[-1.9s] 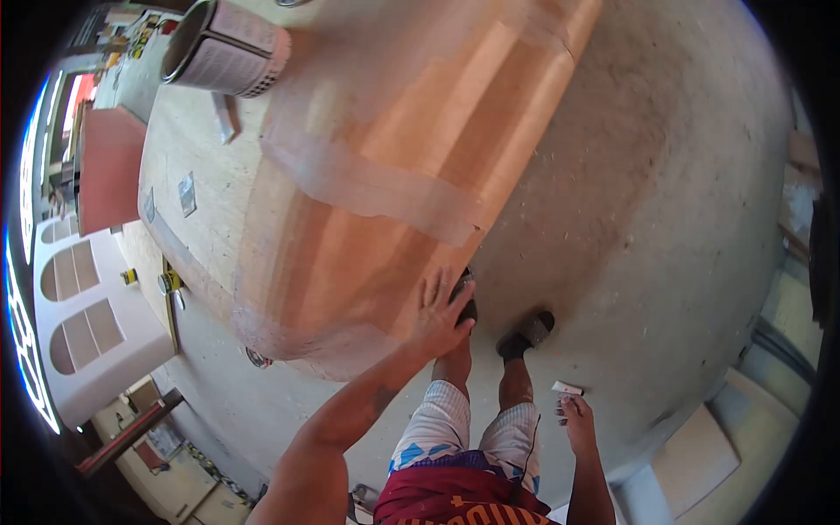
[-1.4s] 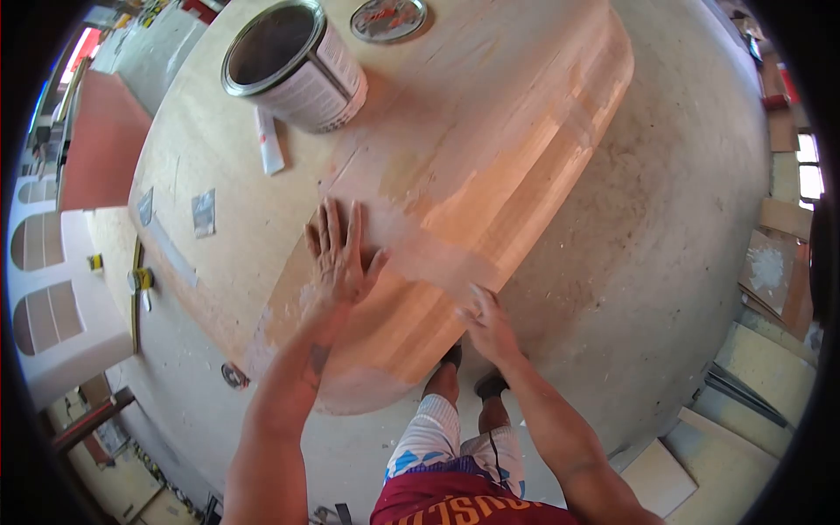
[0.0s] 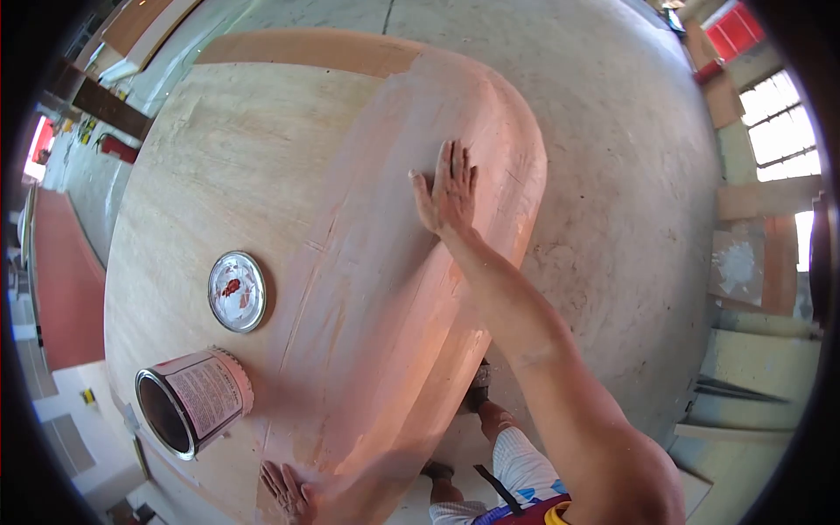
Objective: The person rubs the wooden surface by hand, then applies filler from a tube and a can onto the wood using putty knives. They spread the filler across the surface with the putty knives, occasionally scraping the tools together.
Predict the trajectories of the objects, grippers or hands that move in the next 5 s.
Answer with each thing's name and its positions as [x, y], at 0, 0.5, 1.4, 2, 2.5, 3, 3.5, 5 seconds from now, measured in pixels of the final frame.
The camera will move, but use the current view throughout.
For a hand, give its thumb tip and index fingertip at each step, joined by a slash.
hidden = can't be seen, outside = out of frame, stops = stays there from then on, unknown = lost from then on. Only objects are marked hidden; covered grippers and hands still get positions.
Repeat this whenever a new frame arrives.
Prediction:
left hand: [309, 486]/[280, 463] [360, 376]/[312, 346] [344, 375]/[315, 348] [341, 375]/[315, 347] unknown
right hand: [415, 174]/[452, 143] [423, 163]/[456, 129] [396, 399]/[415, 361] [470, 333]/[498, 310] [466, 354]/[484, 322] [460, 270]/[462, 253] [436, 373]/[436, 355] [279, 500]/[272, 493]

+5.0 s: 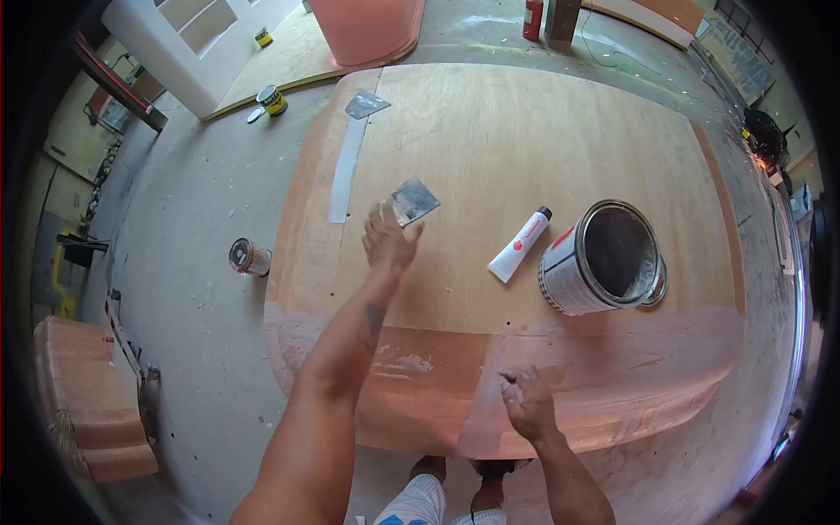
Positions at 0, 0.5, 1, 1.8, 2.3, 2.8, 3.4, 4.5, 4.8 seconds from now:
small putty knife with white grip: [413, 201] [407, 200] [399, 196] [399, 196] [413, 198] [428, 199] [431, 398] [286, 279] [259, 304]
wide dark metal putty knife: [366, 104] [366, 104] [356, 102] [356, 104] [401, 193] [491, 431] [454, 524] [460, 320] [465, 309]
left hand: [421, 226]/[387, 200] [413, 222]/[385, 193] [407, 212]/[372, 190] [408, 212]/[376, 198] [406, 223]/[377, 201] [426, 213]/[405, 201] [405, 405]/[421, 398] [278, 285]/[282, 284] [250, 312]/[255, 312]
right hand: [506, 388]/[505, 375] [417, 206]/[416, 198] [360, 118]/[380, 100] [357, 106]/[375, 94] [419, 206]/[418, 200] [509, 444]/[507, 431] [477, 523]/[467, 518] [472, 338]/[476, 322] [472, 307]/[481, 300]

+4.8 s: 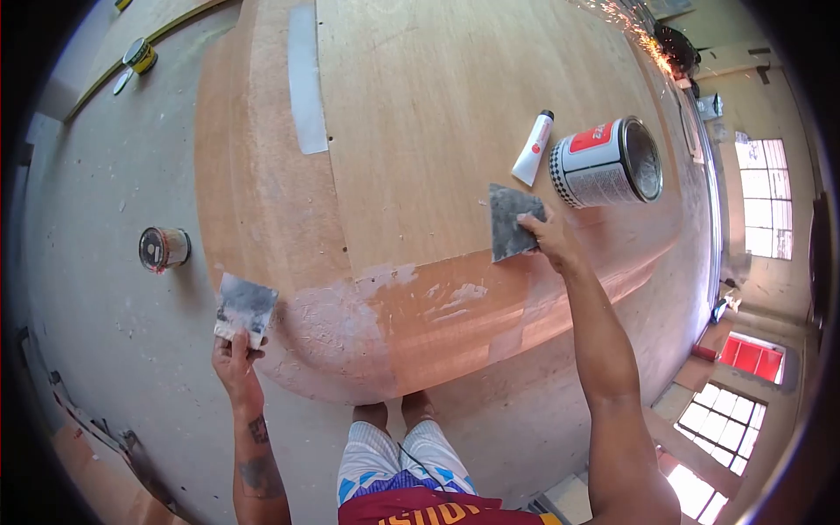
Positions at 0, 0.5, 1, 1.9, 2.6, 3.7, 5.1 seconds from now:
small putty knife with white grip: [245, 310] [265, 366] [264, 414] [294, 430] [289, 408] hidden [407, 215]
wide dark metal putty knife: [514, 222] [531, 219] [488, 215] [239, 262] [370, 402] hidden hidden
left hand: [240, 328]/[242, 322] [262, 382]/[263, 376] [265, 429]/[264, 421] [301, 446]/[296, 437] [289, 425]/[284, 413] unknown
right hand: [521, 217]/[520, 209] [535, 218]/[535, 205] [491, 211]/[491, 195] [250, 266]/[245, 245] [403, 408]/[376, 396] [445, 260]/[417, 246] [401, 263]/[386, 237]

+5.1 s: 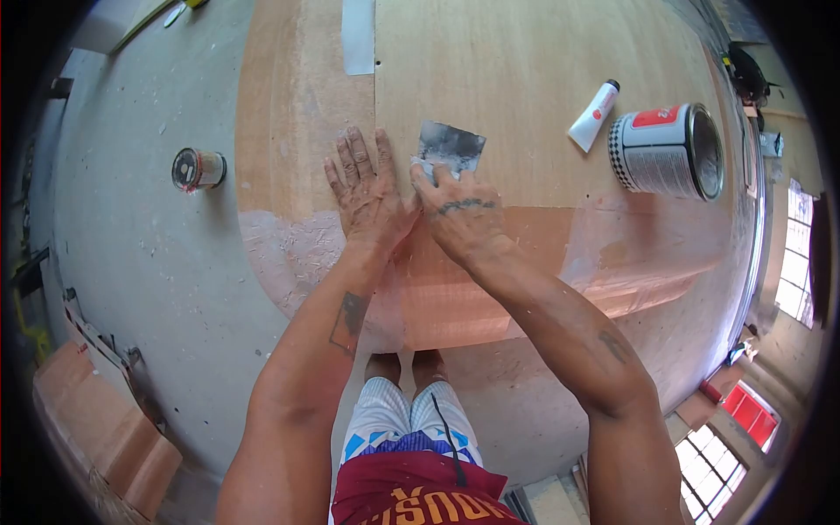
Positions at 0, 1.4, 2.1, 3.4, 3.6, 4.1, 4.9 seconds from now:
small putty knife with white grip: [449, 151] [443, 150] [440, 151] [441, 150] [428, 155] [438, 151] [436, 151]
left hand: [414, 178]/[376, 127] [433, 180]/[375, 129] [432, 181]/[374, 130] [421, 177]/[375, 129] [423, 176]/[374, 128] stops
right hand: [433, 198]/[421, 168] [460, 198]/[438, 166] [467, 194]/[437, 173] [431, 190]/[416, 163] [430, 162]/[419, 133] [453, 194]/[425, 171] [450, 193]/[418, 162]

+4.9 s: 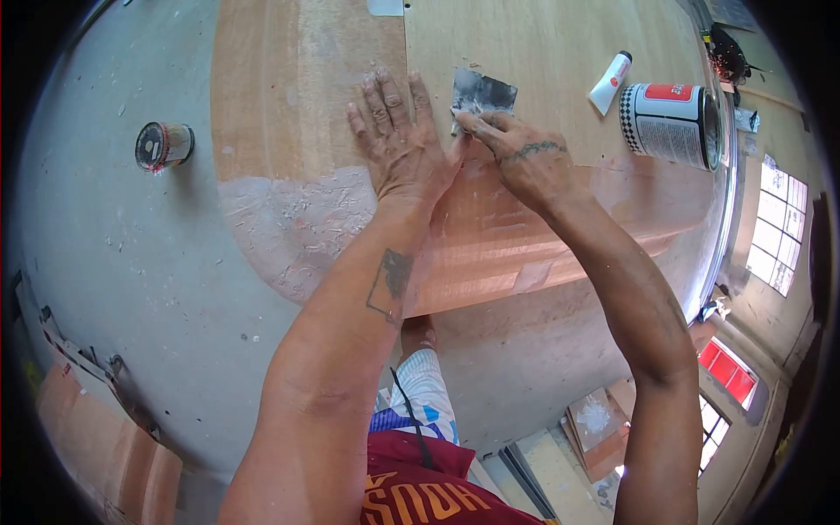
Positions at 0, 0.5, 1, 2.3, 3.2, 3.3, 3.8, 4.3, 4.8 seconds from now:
right hand: [496, 146]/[462, 112] [490, 103]/[471, 73] [491, 126]/[467, 93] [544, 147]/[517, 112] [522, 114]/[509, 89] [529, 99]/[511, 76] [535, 102]/[509, 76] [543, 158]/[518, 132] [544, 161]/[520, 135]

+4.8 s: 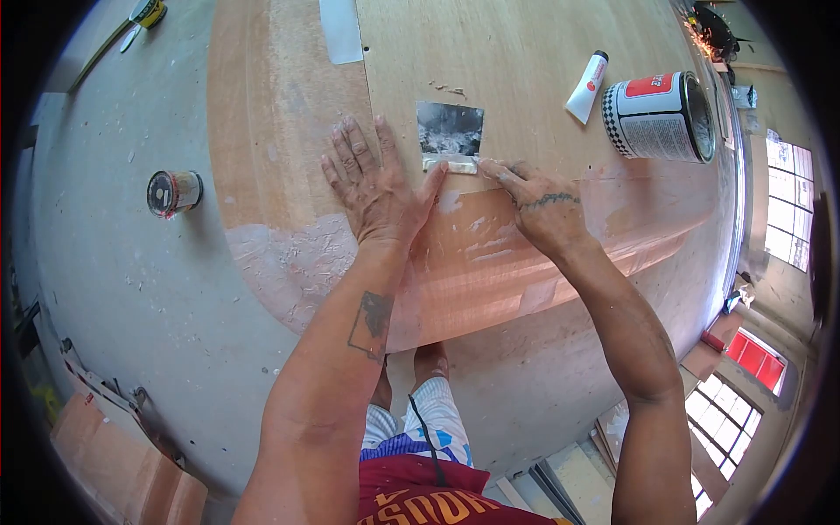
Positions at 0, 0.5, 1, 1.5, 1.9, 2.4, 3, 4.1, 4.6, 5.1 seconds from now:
small putty knife with white grip: [450, 136] [448, 136] [446, 136] [444, 136] [449, 129] [450, 127] [424, 141] [478, 133] [491, 193] [459, 235]
wide dark metal putty knife: hidden hidden hidden hidden hidden hidden hidden [556, 166] [564, 224] [483, 275]
right hand: [517, 186]/[488, 163] [514, 152]/[485, 127] [506, 165]/[473, 143] [463, 140]/[436, 122] [455, 171]/[428, 149] [449, 172]/[419, 147] [430, 129]/[408, 112] [570, 151]/[560, 134] [540, 210]/[523, 230] [451, 254]/[427, 292]

